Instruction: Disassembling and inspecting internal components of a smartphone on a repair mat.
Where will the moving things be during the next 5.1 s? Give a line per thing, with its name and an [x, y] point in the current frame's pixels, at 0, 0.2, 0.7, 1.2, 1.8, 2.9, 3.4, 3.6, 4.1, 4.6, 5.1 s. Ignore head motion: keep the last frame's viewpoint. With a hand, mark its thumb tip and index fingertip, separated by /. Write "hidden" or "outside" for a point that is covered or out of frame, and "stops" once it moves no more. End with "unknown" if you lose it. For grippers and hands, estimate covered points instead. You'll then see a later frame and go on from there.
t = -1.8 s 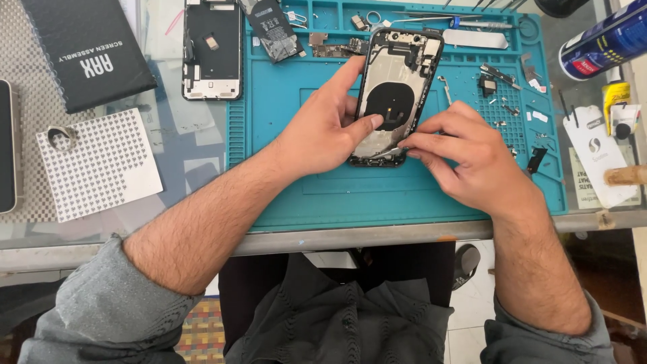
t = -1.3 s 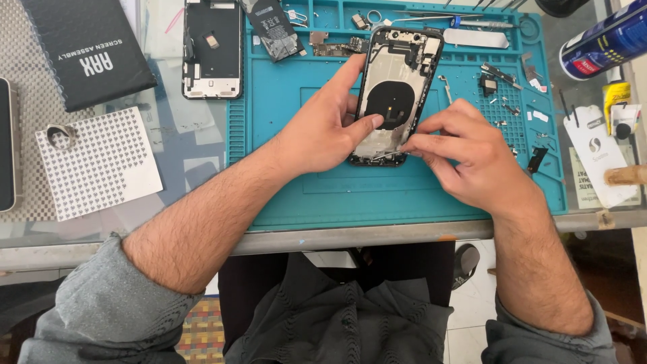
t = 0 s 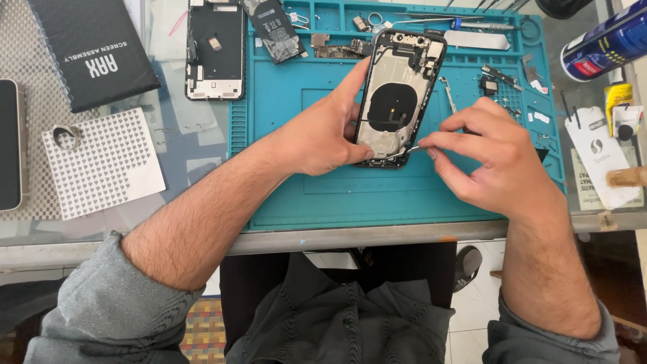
thin metal pry tool: [425, 147] [425, 147] [425, 150] [424, 157] [419, 159] [412, 161] [422, 165] [429, 172] [413, 150] [435, 178] [615, 179]
thin black flex cable: hidden hidden hidden hidden hidden hidden hidden hidden [401, 147] [420, 162] [573, 176]
left hand: [378, 152]/[390, 58] [378, 151]/[388, 57] [378, 151]/[386, 56] [373, 147]/[372, 53] [375, 144]/[377, 54] [372, 147]/[388, 74] stops
right hand: [427, 147]/[423, 146] [427, 146]/[422, 146] [424, 148]/[421, 148] [431, 160]/[420, 152] [424, 165]/[418, 153] [414, 168]/[407, 157] [420, 170]/[417, 156] [417, 180]/[421, 165] [400, 136]/[404, 125] [428, 150]/[429, 150] [589, 163]/[593, 160]

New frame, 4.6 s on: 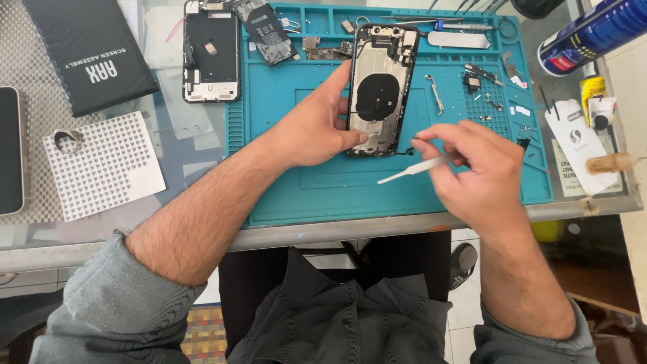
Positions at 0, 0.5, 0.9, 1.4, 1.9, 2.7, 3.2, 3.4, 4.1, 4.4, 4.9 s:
black phone housing: [380, 92] [375, 90] [377, 92] [377, 94] [375, 99] [377, 98] [379, 99] [364, 102] [348, 97] stops
thin metal pry tool: [425, 166] [592, 162] [559, 170] [552, 154] [457, 179] [437, 181] [429, 165] [440, 162] [384, 167] stops
thin black flex cable: [409, 151] [553, 160] [512, 187] stops
left hand: [367, 136]/[376, 64] [367, 136]/[379, 67] [366, 130]/[384, 66] [369, 126]/[380, 70] [371, 124]/[378, 67] [365, 125]/[383, 100] [374, 123]/[395, 97] [373, 114]/[395, 111] [308, 54]/[384, 68] [299, 47]/[382, 65] [299, 51]/[380, 70]
right hand: [417, 140]/[418, 140] [567, 148]/[571, 145] [542, 172]/[534, 167] [540, 159]/[546, 148] [451, 176]/[462, 177] [434, 180]/[438, 181] [443, 182]/[428, 160] [442, 173]/[433, 151] [388, 173]/[381, 157] [386, 173]/[381, 157] [382, 173]/[378, 158]

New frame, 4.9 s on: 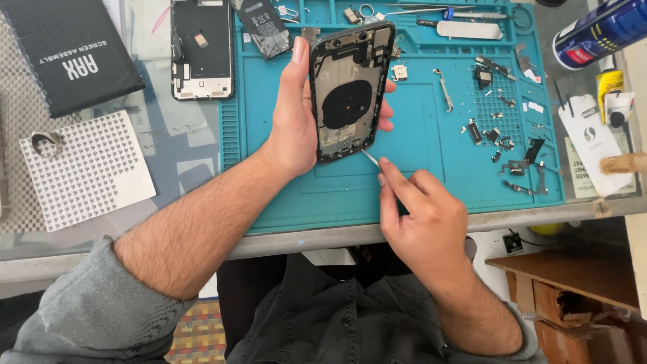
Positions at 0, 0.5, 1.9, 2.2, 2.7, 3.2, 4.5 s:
left hand: [299, 46]/[387, 66] [308, 62]/[389, 77] [310, 58]/[391, 75] stops

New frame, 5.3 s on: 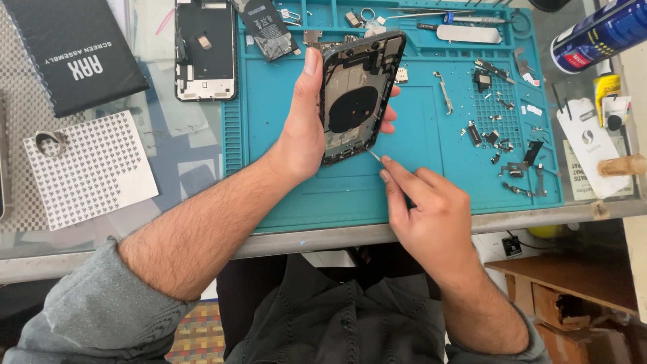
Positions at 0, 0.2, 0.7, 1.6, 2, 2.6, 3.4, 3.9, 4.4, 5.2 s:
thin metal pry tool: [389, 168] [390, 168] [387, 168] [386, 167] [384, 168] [385, 168] [380, 170] [382, 170] [379, 170] [400, 150]
right hand: [388, 175]/[383, 158] [387, 173]/[380, 158] [388, 173]/[384, 160] [386, 172]/[378, 158] [382, 172]/[378, 159] [382, 172]/[377, 160] [381, 174]/[378, 163] [383, 174]/[379, 163] [378, 172]/[374, 163] [375, 164]/[384, 151]

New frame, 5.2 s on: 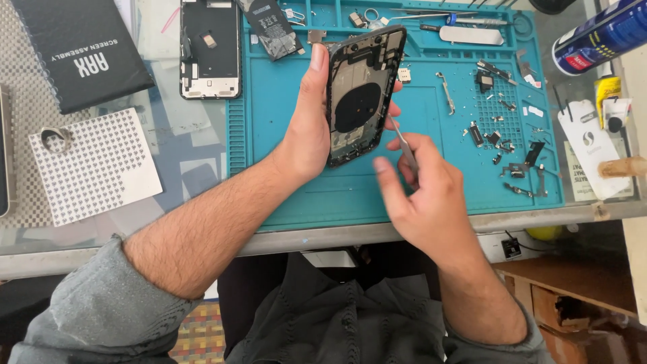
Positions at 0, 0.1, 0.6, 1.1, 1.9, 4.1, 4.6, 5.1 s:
black phone housing: [362, 98] [361, 97] [362, 97] [351, 88] [272, 54] [280, 147] stops
thin metal pry tool: [406, 150] [395, 148] [388, 145] [455, 146] [476, 145] hidden hidden [467, 145]
tiny black phone part: hidden hidden hidden [401, 151] [426, 144] [450, 125] [430, 136] [422, 138]
left hand: [316, 52]/[393, 68] [312, 52]/[399, 84] [314, 52]/[398, 79] [295, 31]/[394, 69] outside/[268, 17] unknown
right hand: [381, 163]/[391, 150] [368, 159]/[375, 152] [368, 154]/[372, 157] [410, 151]/[413, 152] [436, 145]/[433, 139] [459, 144]/[449, 123] [439, 136]/[439, 130] [432, 136]/[432, 131]

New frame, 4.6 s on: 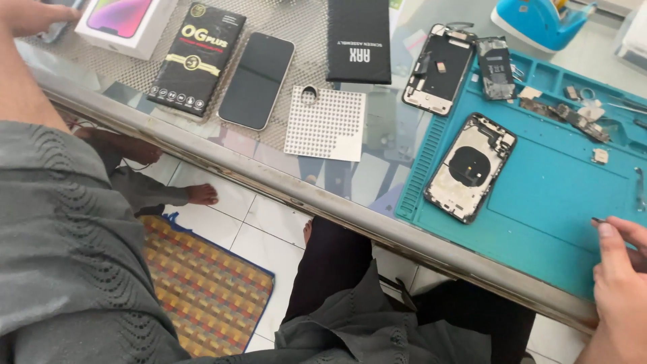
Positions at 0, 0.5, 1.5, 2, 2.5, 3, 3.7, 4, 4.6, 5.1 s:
thin metal pry tool: hidden outside outside outside outside outside [642, 254] [623, 253] [627, 246] [612, 236]
tiny black phone part: [596, 220] [592, 218] hidden hidden [600, 223] [605, 226] [586, 230] [572, 227] [573, 219] [573, 219]
light blue phone housing: hidden hidden [623, 234] [616, 234] [607, 217] [631, 149] [620, 167] [610, 174] [605, 166] [596, 160]
right hand: [610, 224]/[609, 219] [607, 220]/[608, 216] [612, 229]/[611, 224] [615, 230]/[613, 222] [614, 230]/[609, 224] [617, 235]/[615, 230] [592, 236]/[596, 231] [578, 235]/[585, 229] [599, 240]/[595, 228] [609, 239]/[612, 224]

